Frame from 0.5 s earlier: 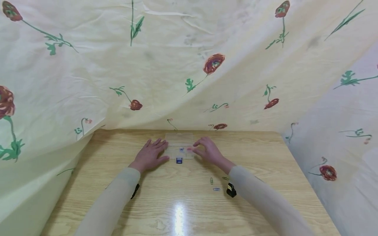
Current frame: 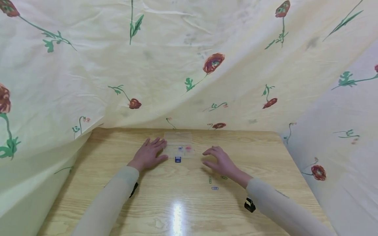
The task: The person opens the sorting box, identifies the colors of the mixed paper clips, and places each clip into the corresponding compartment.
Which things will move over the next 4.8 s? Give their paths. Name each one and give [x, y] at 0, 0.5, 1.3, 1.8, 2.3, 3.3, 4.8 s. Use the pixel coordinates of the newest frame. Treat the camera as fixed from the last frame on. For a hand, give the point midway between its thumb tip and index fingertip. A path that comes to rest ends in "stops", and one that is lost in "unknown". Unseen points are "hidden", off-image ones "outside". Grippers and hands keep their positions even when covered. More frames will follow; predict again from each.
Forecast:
green paper clip: [210, 180] [210, 180] [210, 180] [210, 180] [208, 178] [207, 177] [176, 143]
right hand: [209, 160] [217, 166] [219, 174] [216, 176] [214, 177] [214, 176] [182, 143]

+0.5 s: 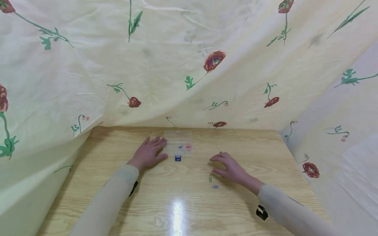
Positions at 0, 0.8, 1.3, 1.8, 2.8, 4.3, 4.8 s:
green paper clip: [210, 179] [210, 179] [210, 179] [208, 177] [207, 176] [176, 142] [175, 145]
right hand: [218, 166] [219, 174] [216, 175] [214, 177] [214, 176] [182, 142] [181, 144]

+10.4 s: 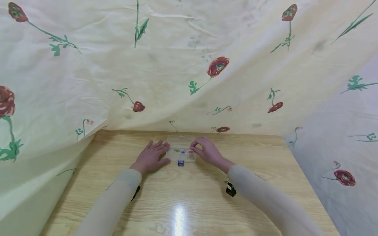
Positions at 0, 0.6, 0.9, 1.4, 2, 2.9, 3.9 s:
right hand: [197, 149] [191, 148] [193, 148] [210, 156] [230, 162] [233, 168] [233, 171]

